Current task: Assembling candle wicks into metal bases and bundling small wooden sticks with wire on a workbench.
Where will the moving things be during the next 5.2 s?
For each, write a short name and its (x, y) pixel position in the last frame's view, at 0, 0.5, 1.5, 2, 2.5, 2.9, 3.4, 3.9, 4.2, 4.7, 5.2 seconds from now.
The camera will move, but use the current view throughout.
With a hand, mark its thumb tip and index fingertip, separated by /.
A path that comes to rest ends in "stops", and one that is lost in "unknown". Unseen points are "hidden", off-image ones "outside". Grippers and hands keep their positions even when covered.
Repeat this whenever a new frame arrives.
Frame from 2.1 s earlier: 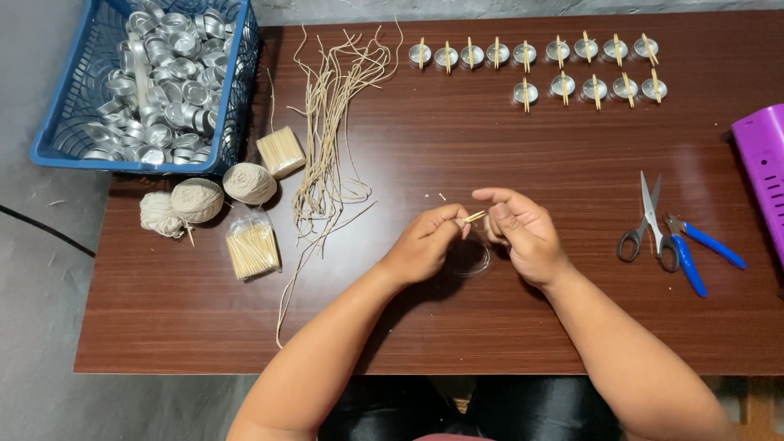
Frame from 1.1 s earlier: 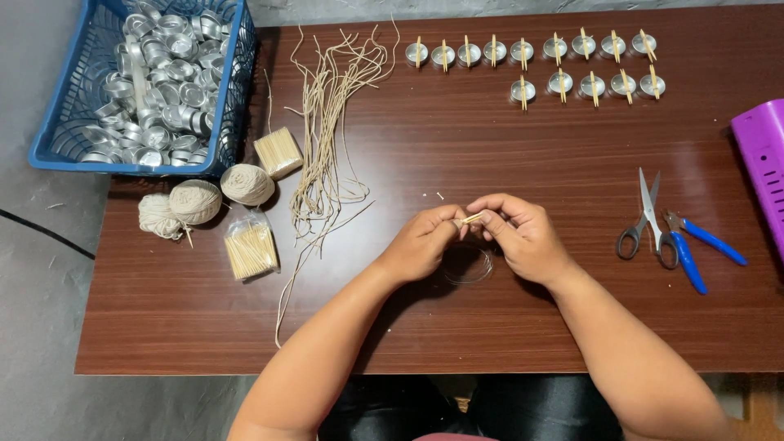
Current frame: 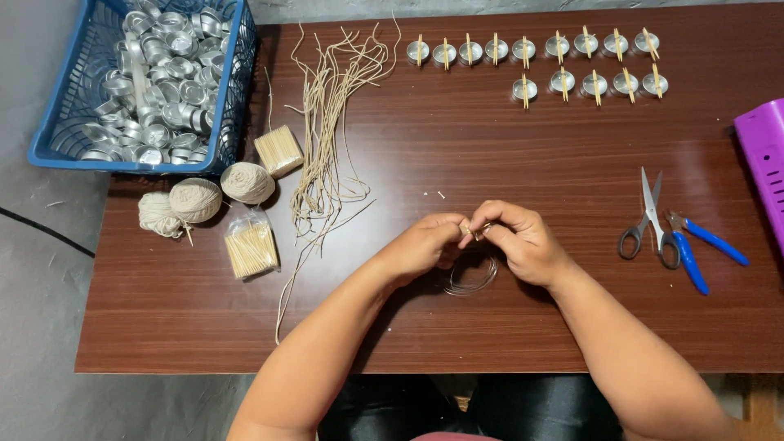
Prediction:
small bundle of wooden sticks: (474, 230) (473, 224) (471, 223) (473, 225) (474, 226) (475, 220) (480, 218) (481, 215) (479, 218) stops
coil of thin wire: (472, 273) (467, 269) (477, 260) (478, 258) (480, 258) (482, 256) (483, 258) (483, 250) stops
left hand: (465, 234)/(467, 245) (463, 232)/(465, 242) (459, 230)/(462, 242) (462, 233)/(462, 242) (463, 232)/(460, 241) (464, 223)/(468, 238) (464, 224)/(471, 228) (472, 218)/(479, 217) stops
right hand: (475, 229)/(464, 232) (463, 232)/(461, 222) (468, 228)/(464, 222) (473, 227)/(470, 225) (472, 227)/(473, 220) (477, 220)/(477, 217) (480, 223)/(478, 218) (482, 214)/(481, 213) stops

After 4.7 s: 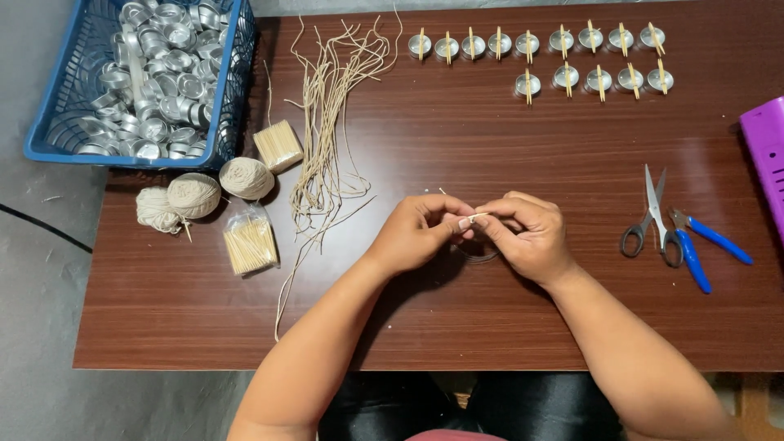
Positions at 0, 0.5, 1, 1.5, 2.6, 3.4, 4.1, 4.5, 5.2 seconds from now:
small bundle of wooden sticks: (474, 217) (476, 215) (475, 211) (474, 208) (472, 208) (484, 229) (472, 221) (486, 233) (462, 201)
coil of thin wire: (478, 246) (479, 246) (480, 248) (486, 237) (494, 255) (511, 262) (509, 261) (508, 260) (482, 252)
left hand: (470, 222)/(477, 212) (471, 218)/(478, 210) (470, 214)/(475, 206) (467, 208)/(471, 204) (464, 210)/(470, 206) (475, 230)/(481, 230) (466, 222)/(470, 219) (477, 231)/(482, 233) (453, 203)/(459, 203)

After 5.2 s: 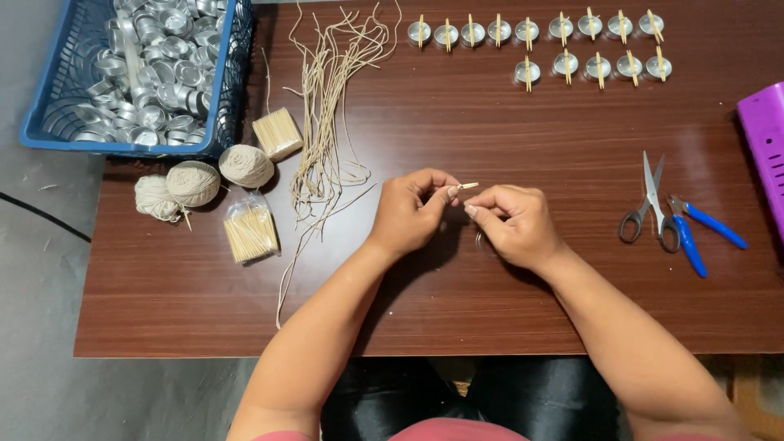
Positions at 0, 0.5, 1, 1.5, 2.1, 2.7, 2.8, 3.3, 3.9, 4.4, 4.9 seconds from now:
small bundle of wooden sticks: (463, 186) (466, 189) (453, 170) (456, 174) (460, 178) (471, 189) (473, 193) (476, 193) (467, 179) stops
coil of thin wire: (483, 238) hidden hidden hidden hidden (505, 168) (504, 171) (499, 175) (519, 189) stops
black-handled scissors: (652, 203) (652, 203) (652, 203) (652, 203) (652, 203) (652, 203) (652, 203) (652, 203) (652, 203) (652, 203) (624, 236)
left hand: (453, 189)/(459, 188) (455, 194)/(461, 190) (444, 175)/(445, 169) (449, 175)/(449, 180) (460, 187)/(462, 191) (469, 199)/(468, 199) (470, 202)/(470, 202) (471, 203)/(473, 205) (464, 195)/(462, 200) stops
right hand: (469, 207)/(467, 204) (480, 195)/(476, 195) (480, 193)/(476, 186) (479, 192)/(479, 193) (490, 183)/(486, 185) (477, 195)/(480, 187) (477, 196)/(482, 194) (481, 194)/(482, 199) (677, 152)/(684, 135) (684, 252)/(694, 234) (682, 262)/(694, 234)

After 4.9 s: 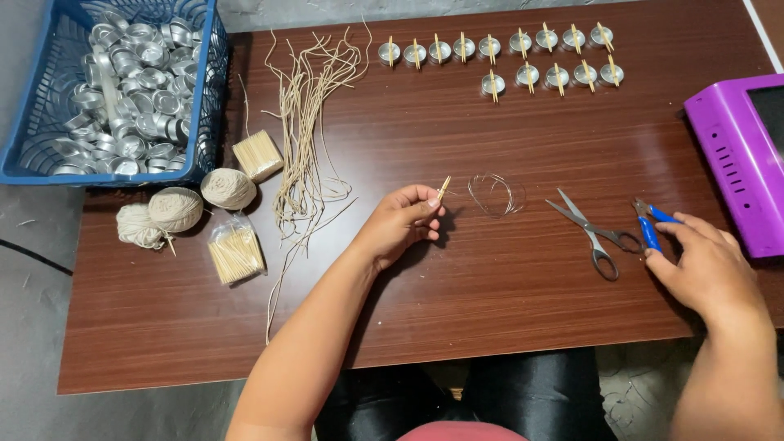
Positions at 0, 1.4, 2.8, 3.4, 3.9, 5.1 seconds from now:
small bundle of wooden sticks: (442, 189) (446, 194) (427, 177) (449, 195) stops
blue-handled wire cutters: (655, 225) (469, 231) (494, 259) stops
left hand: (438, 205)/(439, 205) (444, 202)/(447, 202) (424, 188)/(427, 185) (446, 207)/(445, 199) (449, 206)/(453, 201) (453, 213)/(455, 209)
right hand: (652, 253)/(661, 226) (490, 236)/(472, 242) (495, 282)/(505, 270) (476, 209)/(470, 189) (459, 187)/(453, 186) (466, 194)/(462, 185)

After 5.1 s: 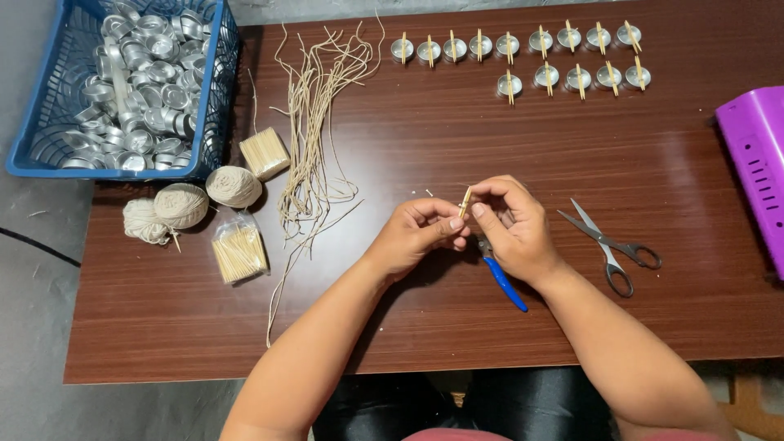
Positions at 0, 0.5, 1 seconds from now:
left hand: (462, 220)/(465, 215) (455, 208)/(455, 198) (459, 209)/(460, 203)
right hand: (476, 201)/(473, 192) (461, 212)/(454, 218) (460, 215)/(455, 224)

